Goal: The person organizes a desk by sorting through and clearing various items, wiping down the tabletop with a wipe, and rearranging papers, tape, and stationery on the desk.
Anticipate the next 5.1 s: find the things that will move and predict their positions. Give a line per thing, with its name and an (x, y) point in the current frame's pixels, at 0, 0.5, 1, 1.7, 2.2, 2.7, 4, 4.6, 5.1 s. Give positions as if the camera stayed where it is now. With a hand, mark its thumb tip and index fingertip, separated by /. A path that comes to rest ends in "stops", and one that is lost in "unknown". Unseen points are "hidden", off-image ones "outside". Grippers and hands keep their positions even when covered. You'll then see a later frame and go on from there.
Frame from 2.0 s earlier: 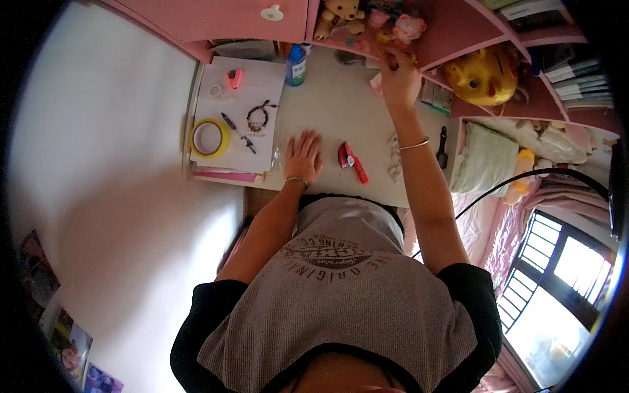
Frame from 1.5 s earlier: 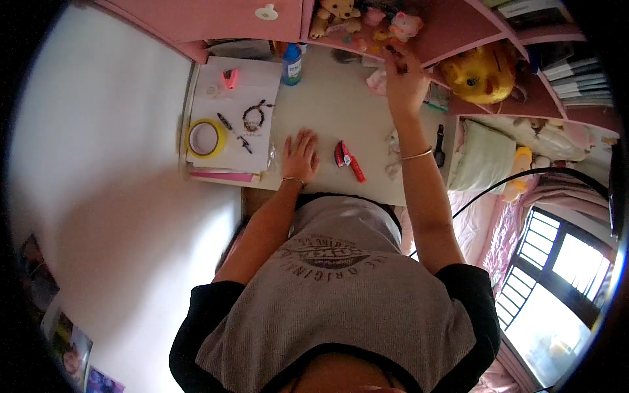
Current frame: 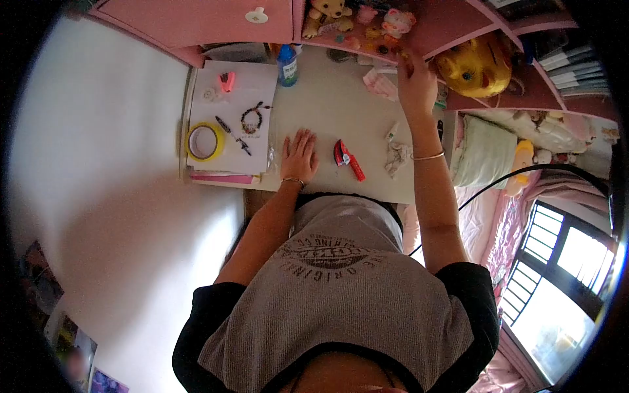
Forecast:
right hand: (401, 59)/(406, 49) (395, 54)/(399, 44) (394, 56)/(398, 47) (395, 73)/(408, 54) (396, 68)/(407, 62) (402, 62)/(409, 50) (405, 72)/(413, 63) (404, 63)/(412, 62) (403, 60)/(414, 67)

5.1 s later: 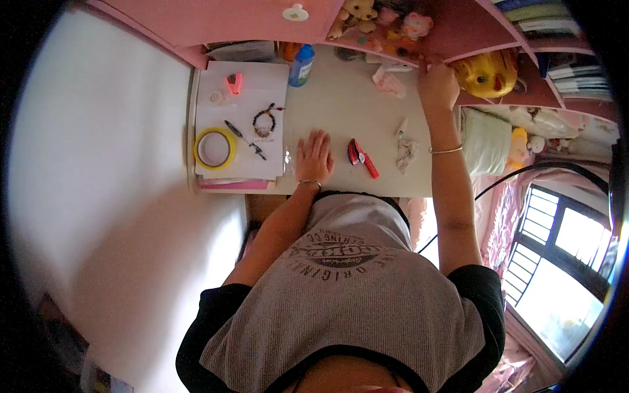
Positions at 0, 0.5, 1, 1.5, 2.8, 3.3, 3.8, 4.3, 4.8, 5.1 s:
small white tube: (402, 128) (402, 128) (409, 130) (398, 127) hidden hidden (386, 148) (418, 107) (439, 80) hidden
left hand: (329, 156)/(326, 136) (330, 157)/(327, 136) (330, 156)/(328, 136) (327, 155)/(327, 142) (333, 168)/(332, 162) (303, 178)/(306, 177) (408, 131)/(411, 130) (440, 92)/(437, 100) (446, 92)/(458, 84) (444, 83)/(450, 73)
right hand: (421, 62)/(430, 69) (423, 62)/(432, 66) (411, 132)/(413, 133) (402, 141)/(407, 137) (445, 81)/(441, 77) (442, 75)/(441, 77) (454, 120)/(458, 117) (458, 134)/(467, 134) (451, 106)/(459, 104) (452, 94)/(457, 92)

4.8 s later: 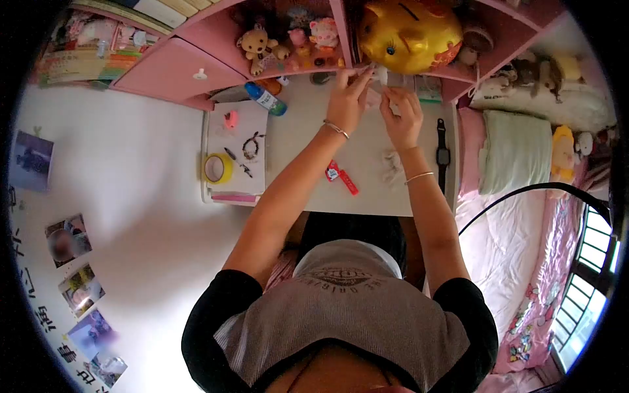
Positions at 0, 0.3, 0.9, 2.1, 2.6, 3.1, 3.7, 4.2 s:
golden piggy bank: (410, 36) (410, 36) (410, 36) (436, 42) (432, 37) (422, 31) (426, 31) (412, 30)
small white tube: (371, 75) hidden hidden hidden hidden hidden hidden (368, 60)
left hand: (368, 83)/(374, 69) (374, 76)/(376, 62) (369, 74)/(368, 70) (447, 71)/(460, 39) (458, 58)/(463, 28) (435, 47)/(430, 4) (446, 39)/outside (391, 139)/(396, 114)
right hand: (386, 98)/(388, 91) (390, 84)/(392, 79) (383, 83)/(383, 75) (378, 77)/(381, 69) (375, 75)/(376, 70) (403, 79)/(448, 67) (414, 68)/(461, 45) (441, 90)/(470, 81)

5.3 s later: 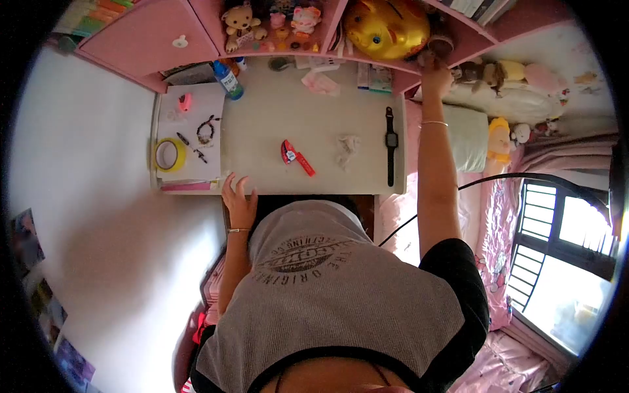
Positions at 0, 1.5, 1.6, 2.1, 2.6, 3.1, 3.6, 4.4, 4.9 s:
small pink handheld fan: (437, 49) (468, 80) (460, 67) (438, 48) (441, 47) (436, 51) stops
left hand: (253, 190)/(246, 178) (425, 102)/(427, 97) (410, 113)/(408, 108) (297, 169)/(289, 165) (289, 171)/(281, 167) (309, 163)/(300, 158) (366, 132)/(356, 124) (393, 118)/(400, 109) (393, 94)/(392, 91)
right hand: (426, 54)/(433, 62) (453, 85)/(451, 87) (446, 74)/(446, 75) (427, 54)/(431, 54) (431, 55)/(435, 56) (424, 63)/(432, 62) (362, 143)/(357, 134) (398, 122)/(399, 114) (410, 104)/(409, 100)

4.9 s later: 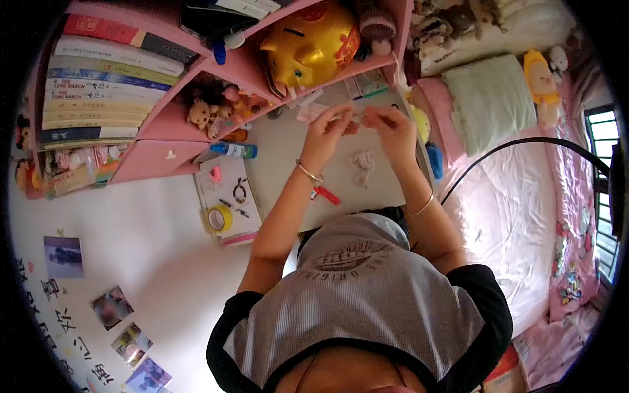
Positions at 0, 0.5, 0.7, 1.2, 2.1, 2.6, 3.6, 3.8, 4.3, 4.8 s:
pink paper slip: (312, 112) (312, 112) (312, 112) (312, 112) (312, 112) (301, 122) (253, 204) (254, 221) (250, 220) (256, 224)
left hand: (345, 116)/(349, 109) (282, 188)/(283, 182) (268, 216)/(269, 211) (285, 232)/(285, 228) (287, 194)/(284, 197) (271, 220)/(261, 219) (251, 219)/(258, 213) (249, 232)/(253, 224) (253, 237)/(252, 229) (263, 243)/(257, 236)
right hand: (372, 115)/(371, 109) (360, 60)/(362, 54) (357, 57)/(359, 54) (361, 56)/(363, 47) (315, 185)/(321, 169) (314, 122)/(322, 118) (254, 228)/(258, 212) (253, 238)/(259, 222) (256, 240)/(259, 225) (270, 243)/(267, 224)

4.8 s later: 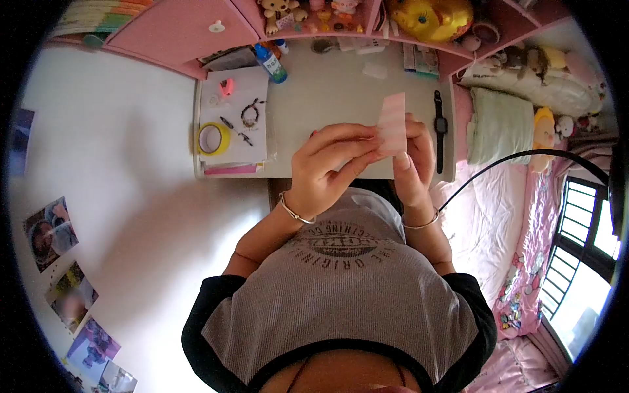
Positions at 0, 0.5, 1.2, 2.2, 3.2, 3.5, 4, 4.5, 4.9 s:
pink paper slip: (392, 125) (390, 132) (385, 134) (379, 126) (347, 128) (354, 125) (351, 120) (327, 143) (268, 154)
crumpled white wipe: (393, 135) (393, 135) (393, 135) (393, 135) (393, 135) (393, 135) (393, 135) (393, 135) (370, 98)
left hand: (371, 156)/(374, 143) (373, 164)/(374, 149) (367, 166)/(363, 155) (363, 153)/(362, 140) (307, 101)/(306, 97) (306, 100)/(307, 95) (303, 98)/(305, 96) (316, 117)/(327, 110) (254, 141)/(258, 137)
right hand: (391, 157)/(391, 132) (391, 161)/(388, 144) (385, 155)/(379, 144) (376, 144)/(375, 139) (393, 118)/(389, 117) (392, 117)/(387, 111) (391, 119)/(387, 117) (325, 152)/(328, 140) (361, 102)/(363, 94)

